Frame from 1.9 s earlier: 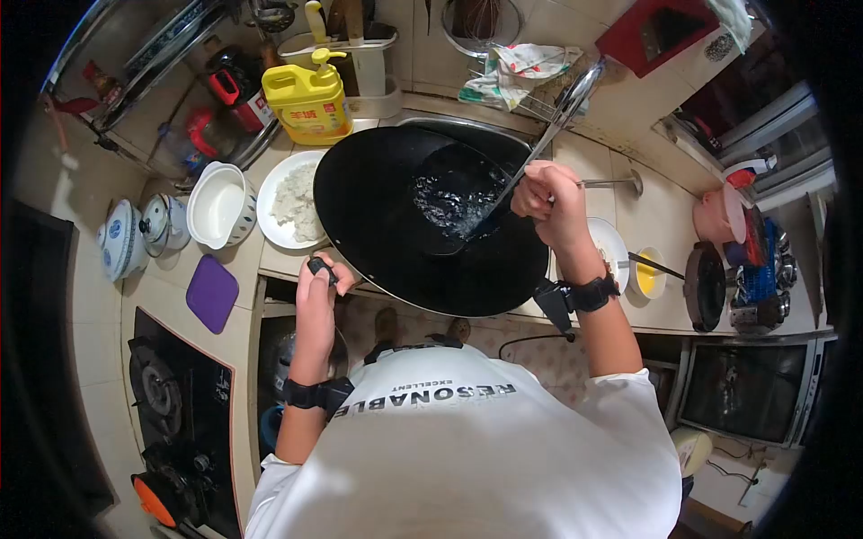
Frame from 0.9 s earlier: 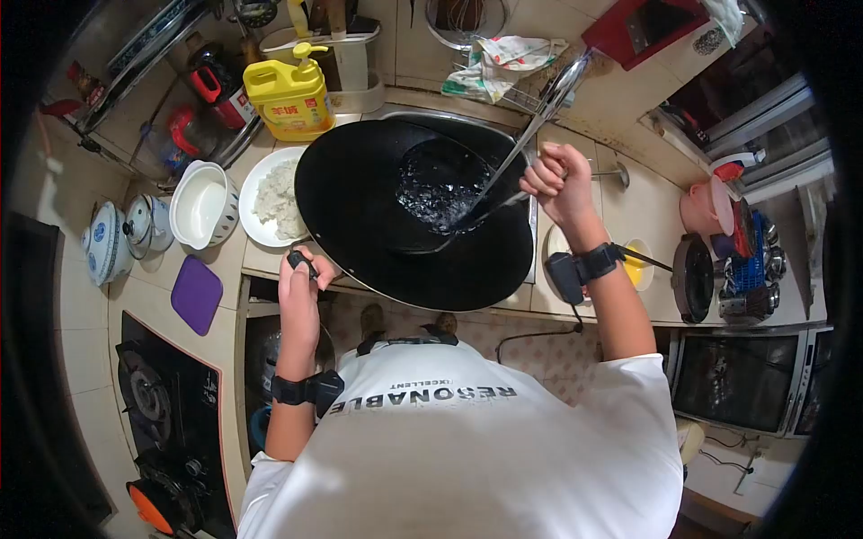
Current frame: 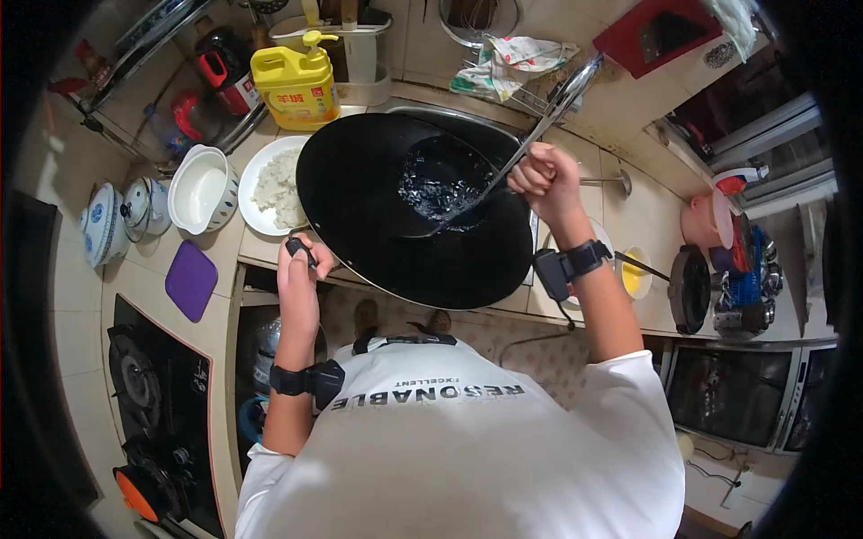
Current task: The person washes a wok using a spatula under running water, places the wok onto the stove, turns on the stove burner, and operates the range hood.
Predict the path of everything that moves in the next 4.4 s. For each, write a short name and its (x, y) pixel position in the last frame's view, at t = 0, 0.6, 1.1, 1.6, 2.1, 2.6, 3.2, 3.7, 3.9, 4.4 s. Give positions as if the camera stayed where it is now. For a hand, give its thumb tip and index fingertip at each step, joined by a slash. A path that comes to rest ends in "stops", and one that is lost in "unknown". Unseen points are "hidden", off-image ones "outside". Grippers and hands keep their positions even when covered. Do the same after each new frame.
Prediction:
metal-handled spatula: (475, 209) (525, 234) (499, 227) (495, 228) (492, 210) (492, 215) (484, 224) (475, 202) (490, 207) (497, 199)
right hand: (539, 145)/(554, 175) (583, 185)/(597, 215) (517, 164)/(545, 192) (512, 147)/(516, 196) (504, 132)/(528, 168) (496, 137)/(511, 173) (519, 140)/(539, 171) (509, 127)/(526, 158) (526, 120)/(549, 149) (540, 123)/(559, 154)

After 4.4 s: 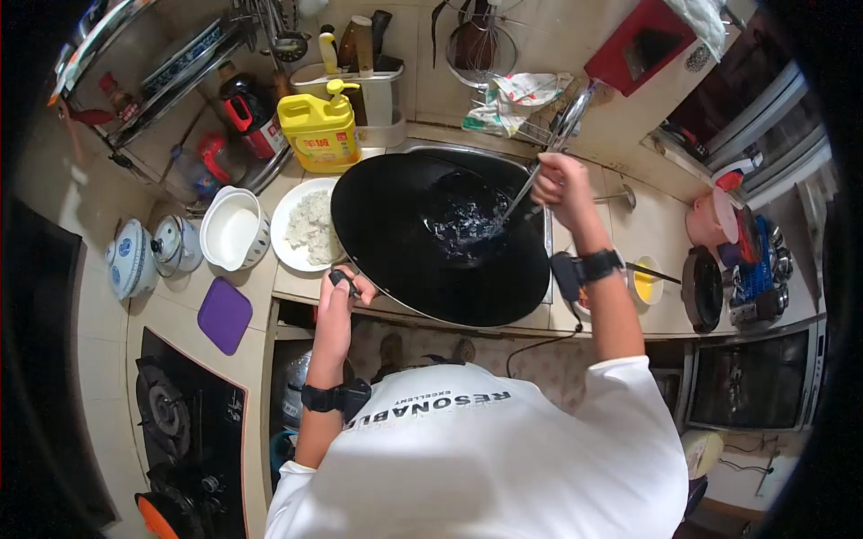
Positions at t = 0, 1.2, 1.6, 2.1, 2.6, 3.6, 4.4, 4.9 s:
black wok: (440, 239) (442, 239) (439, 240) (440, 239) (438, 239) (449, 226) stops
metal-handled spatula: (514, 225) (509, 228) (501, 226) (495, 227) (483, 238) (536, 253) (475, 224) (506, 218)
left hand: (343, 283)/(351, 276) (343, 280)/(352, 275) (341, 282)/(349, 277) (340, 279)/(348, 274) (344, 273)/(348, 278) (378, 324)/(378, 330) (379, 311)/(382, 313) (379, 313)/(382, 315)
right hand: (545, 154)/(564, 179) (513, 165)/(538, 189) (509, 156)/(532, 181) (516, 166)/(533, 193) (480, 173)/(502, 202) (549, 216)/(569, 248) (488, 198)/(503, 224) (509, 220)/(531, 230)

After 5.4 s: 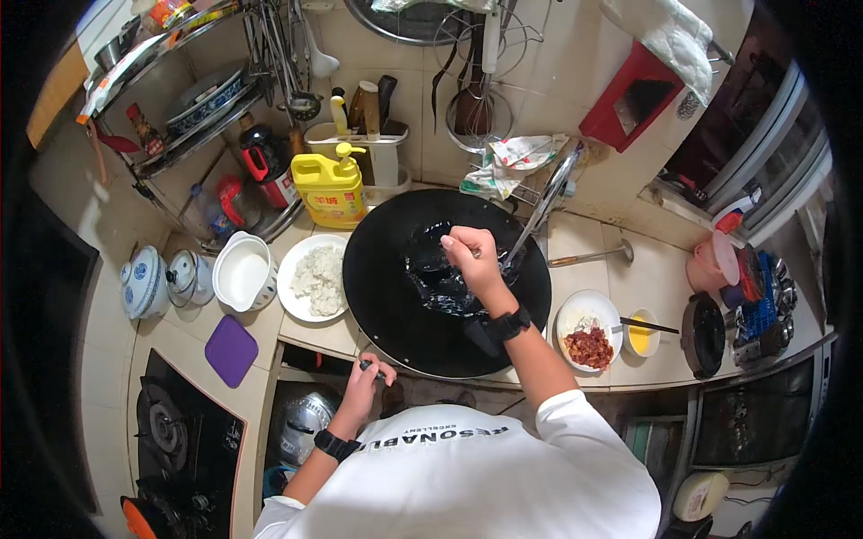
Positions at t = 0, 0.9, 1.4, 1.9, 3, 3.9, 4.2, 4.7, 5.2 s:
metal-handled spatula: (446, 259) (483, 283) (448, 286) (509, 312) (445, 301) (444, 276) (449, 325) (491, 338) (489, 321)
left hand: (376, 364)/(377, 364) (375, 365)/(377, 364) (375, 364)/(377, 366) (375, 364)/(378, 365) (375, 366)/(377, 366) (375, 364)/(378, 365) (374, 365)/(377, 368) (360, 360)/(367, 374) (363, 371)/(370, 384)
right hand: (440, 241)/(458, 258) (485, 295)/(503, 302) (471, 282)/(480, 301) (521, 320)/(538, 327) (474, 294)/(484, 315) (442, 306)/(460, 310) (451, 362)/(473, 361) (481, 376)/(505, 374) (477, 356)/(497, 355)

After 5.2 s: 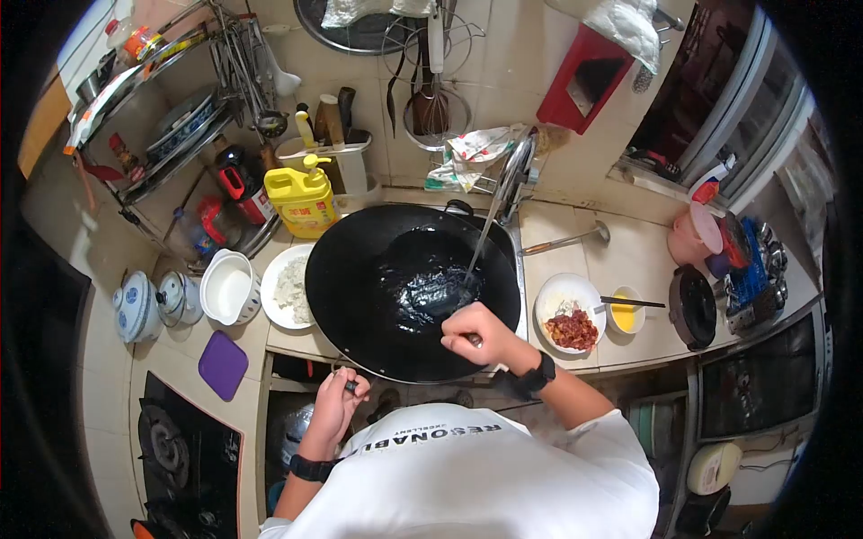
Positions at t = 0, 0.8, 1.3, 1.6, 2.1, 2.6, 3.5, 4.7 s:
black wok: (413, 292) (401, 301) (397, 301) (397, 303) (395, 308) (401, 299) (397, 306) (390, 306)
metal-handled spatula: (456, 307) (447, 332) (457, 337) (454, 335) (432, 322) (433, 307) (416, 294) (441, 306)
left hand: (343, 368)/(350, 380) (335, 376)/(345, 391) (327, 364)/(338, 380) (328, 366)/(338, 380) (321, 381)/(330, 396) (336, 376)/(342, 389) (343, 400)/(341, 382) (327, 390)/(327, 384)
right hand: (448, 342)/(468, 340) (446, 369)/(471, 366) (468, 361)/(495, 359) (503, 293)/(518, 328) (440, 297)/(466, 322) (440, 292)/(462, 315) (423, 275)/(443, 299) (440, 294)/(476, 302)

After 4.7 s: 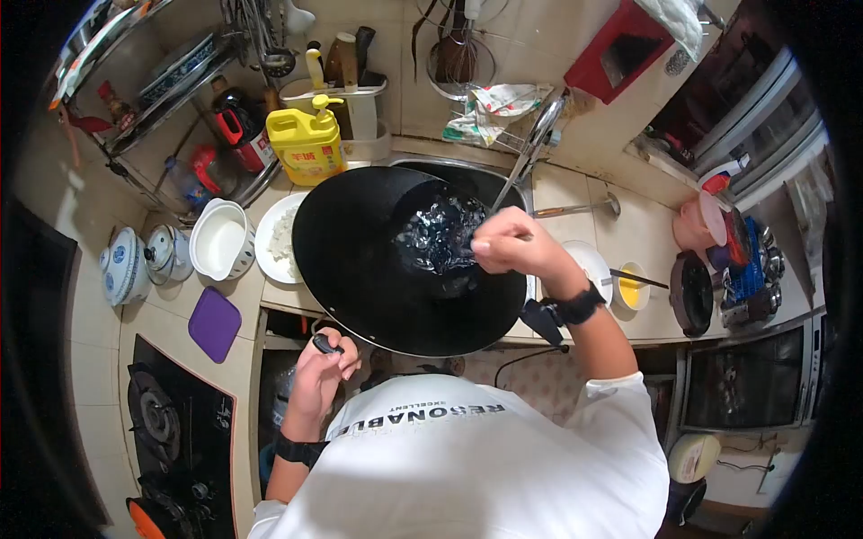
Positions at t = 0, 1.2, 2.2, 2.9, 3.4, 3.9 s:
metal-handled spatula: (472, 264) (473, 242) (452, 256) (475, 258) (498, 270) (463, 267)
left hand: (336, 355)/(335, 348) (332, 350)/(333, 341) (335, 340)/(333, 336) (333, 336)/(331, 333) (332, 336)/(330, 335) (333, 355)/(332, 352)
right hand: (473, 251)/(509, 262) (481, 207)/(507, 229) (455, 242)/(484, 258) (484, 196)/(516, 227) (519, 176)/(552, 212) (458, 252)/(507, 253)

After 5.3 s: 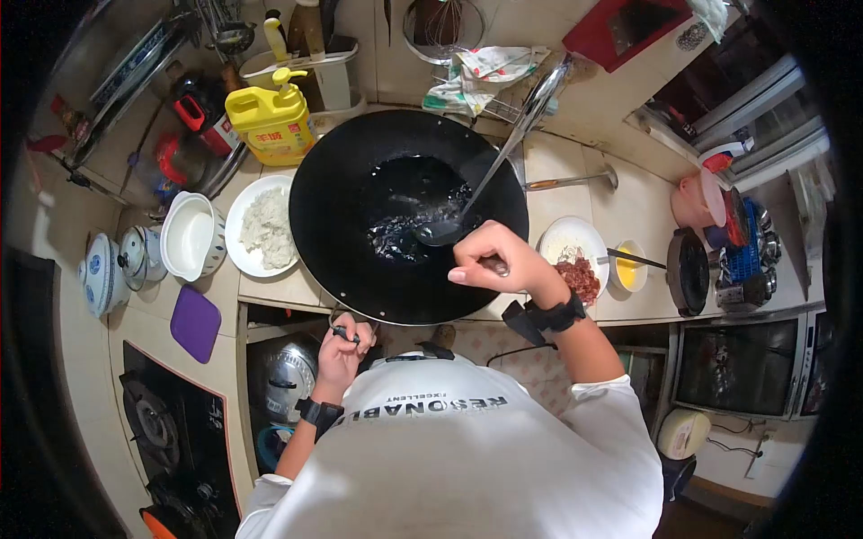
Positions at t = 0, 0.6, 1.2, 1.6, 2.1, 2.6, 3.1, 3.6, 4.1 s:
black wok: (409, 217) (406, 218) (407, 221) (409, 219) (408, 218) (410, 218) (411, 219) (410, 232) (407, 249)
metal-handled spatula: (453, 244) (435, 261) (406, 204) (400, 221) (385, 201) (346, 222) (360, 219) (399, 211) (448, 277)
left hand: (349, 347)/(348, 339) (351, 345)/(348, 336) (351, 346)/(348, 335) (351, 345)/(349, 335) (352, 345)/(348, 335) (352, 345)/(349, 335) (350, 344)/(350, 333) (331, 326)/(344, 337) (321, 350)/(333, 357)
right hand: (451, 278)/(492, 269) (463, 240)/(492, 248) (391, 231)/(415, 235) (368, 264)/(392, 265) (331, 234)/(351, 238) (278, 245)/(298, 248) (291, 223)/(310, 233) (334, 204)/(354, 223) (358, 325)/(404, 323)

